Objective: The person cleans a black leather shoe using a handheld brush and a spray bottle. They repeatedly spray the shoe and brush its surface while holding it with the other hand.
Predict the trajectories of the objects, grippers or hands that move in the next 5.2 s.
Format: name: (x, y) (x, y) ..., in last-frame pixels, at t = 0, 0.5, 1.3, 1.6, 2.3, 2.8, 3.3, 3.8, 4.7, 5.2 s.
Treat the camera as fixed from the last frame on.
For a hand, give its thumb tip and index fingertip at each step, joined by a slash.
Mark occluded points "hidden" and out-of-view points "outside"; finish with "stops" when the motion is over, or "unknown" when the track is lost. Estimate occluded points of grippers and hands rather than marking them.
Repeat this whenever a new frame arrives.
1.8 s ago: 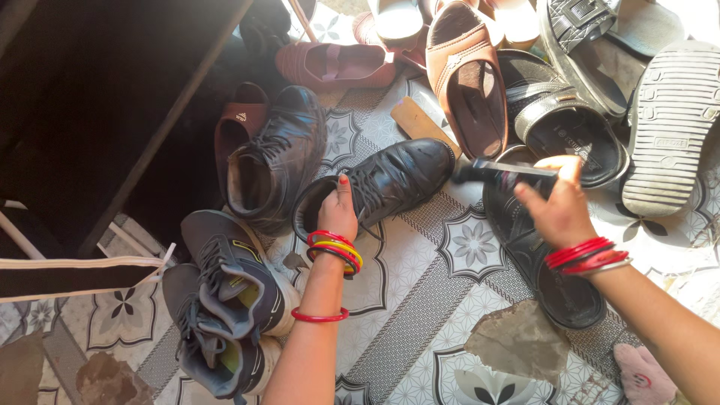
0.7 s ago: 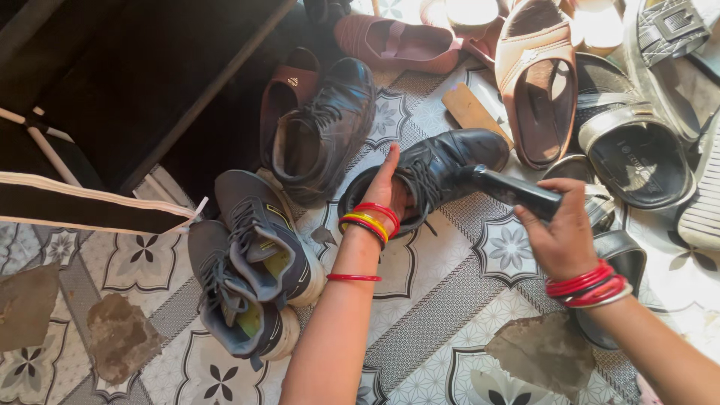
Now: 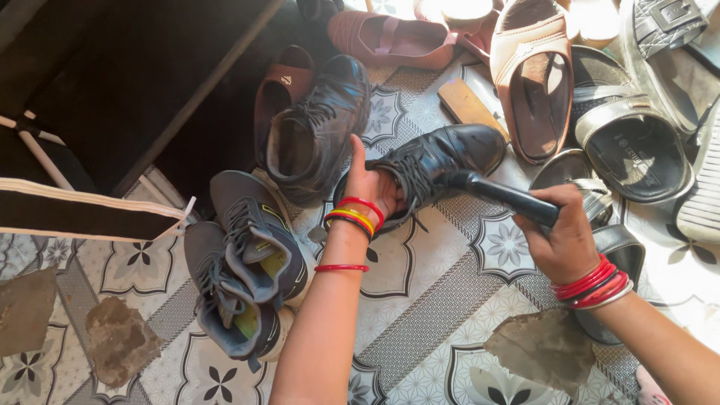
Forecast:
black leather lace-up shoe: (425, 172) (430, 173) (433, 194) (433, 203) (438, 208) (438, 207) (430, 211) (434, 209) (444, 201) (446, 199)
black shoe polish applicator bottle: (509, 196) (492, 181) (508, 157) (481, 162) (476, 128) (527, 131) (522, 111) (520, 120) (563, 124) (564, 125)
left hand: (350, 136)/(421, 159) (355, 131)/(425, 163) (381, 184)/(431, 198) (421, 217)/(432, 205) (423, 230)/(437, 210) (391, 207)/(433, 204) (374, 206)/(419, 205) (377, 204)/(419, 200) (380, 192)/(428, 188) (380, 191)/(426, 186)
right hand: (518, 216)/(541, 192) (502, 201)/(519, 169) (517, 176)/(538, 136) (496, 182)/(512, 140) (488, 140)/(495, 95) (547, 138)/(554, 95) (537, 118)/(548, 74) (541, 124)/(544, 83) (580, 133)/(594, 94) (582, 131)/(596, 97)

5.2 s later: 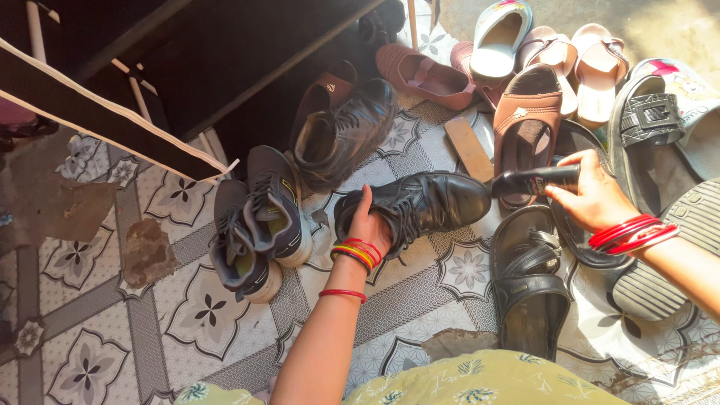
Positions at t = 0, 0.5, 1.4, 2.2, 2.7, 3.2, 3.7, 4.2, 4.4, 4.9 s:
black leather lace-up shoe: (416, 209) (413, 206) (403, 157) (404, 163) (409, 154) (411, 152) (410, 148) stops
black shoe polish applicator bottle: (537, 179) (524, 177) (470, 127) (457, 122) (466, 170) (447, 158) (446, 149) (474, 156) (477, 172) (471, 170)
left hand: (364, 185)/(405, 195) (364, 178)/(408, 190) (347, 156)/(383, 155) (393, 146)/(398, 169) (362, 149)/(391, 160) (348, 145)/(399, 148) (343, 148)/(398, 144) stops
right hand: (549, 189)/(569, 163) (530, 187)/(548, 157) (477, 136)/(492, 112) (461, 129)/(479, 109) (475, 180)/(486, 154) (453, 169)/(464, 145) (450, 160)/(462, 136) (485, 167)/(497, 141) (487, 187)/(495, 159) (477, 181)/(490, 152)

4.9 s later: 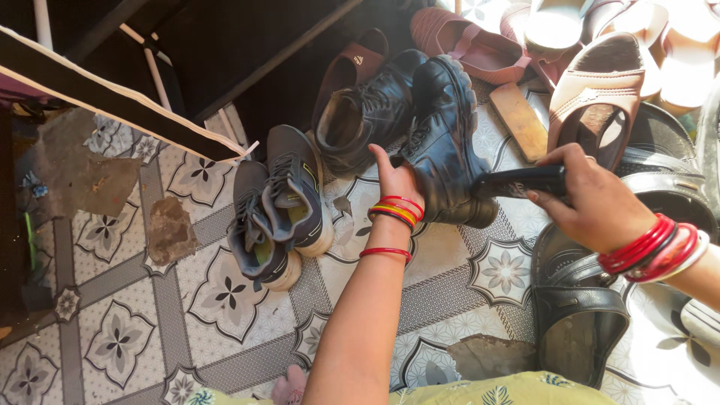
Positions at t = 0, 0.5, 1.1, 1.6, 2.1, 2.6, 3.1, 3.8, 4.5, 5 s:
black leather lace-up shoe: (447, 143) (447, 144) (447, 146) (445, 145) (446, 144) (445, 144) (445, 144) (443, 147) (446, 153) (463, 178)
black shoe polish applicator bottle: (525, 182) (521, 170) (505, 137) (507, 139) (519, 119) (497, 127) (491, 91) (488, 104) (479, 123) (555, 143)
left hand: (370, 143)/(432, 140) (371, 145)/(431, 139) (371, 142)/(434, 137) (370, 143)/(431, 136) (369, 145)/(432, 137) (370, 143)/(431, 135) (370, 144)/(433, 136) (368, 148)/(429, 140) (370, 147)/(435, 139) (426, 145)/(472, 170)
right hand: (533, 196)/(552, 161) (529, 183)/(553, 147) (509, 149)/(531, 118) (513, 149)/(533, 116) (531, 117)/(534, 126) (498, 145)/(521, 114) (497, 97)/(517, 57) (490, 112)/(517, 82) (484, 136)/(507, 102) (570, 160)/(605, 118)

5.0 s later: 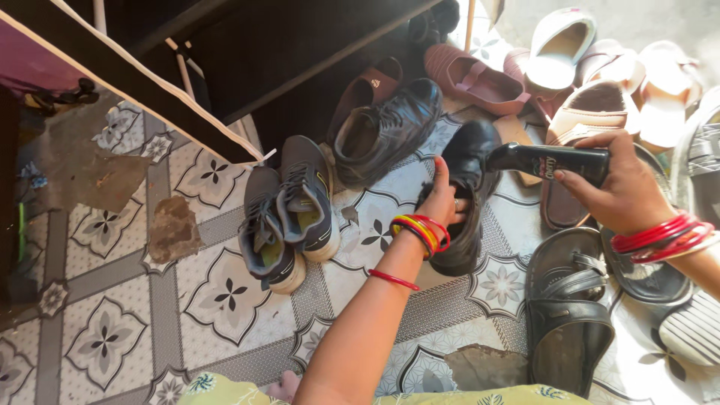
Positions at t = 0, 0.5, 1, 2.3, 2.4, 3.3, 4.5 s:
black leather lace-up shoe: (464, 194) (469, 196) (479, 189) (633, 151) (630, 154) (631, 152) (630, 158)
black shoe polish applicator bottle: (551, 162) (513, 156) (584, 130) outside outside outside outside
left hand: (433, 160)/(471, 188) (438, 173)/(472, 195) (433, 172)/(484, 172) (650, 175)/(657, 178) (654, 172)/(646, 186) (639, 179)/(629, 193) (635, 169)/(629, 183)
right hand: (564, 178)/(593, 143) (514, 163)/(540, 135) (601, 142)/(629, 118) outside outside outside outside

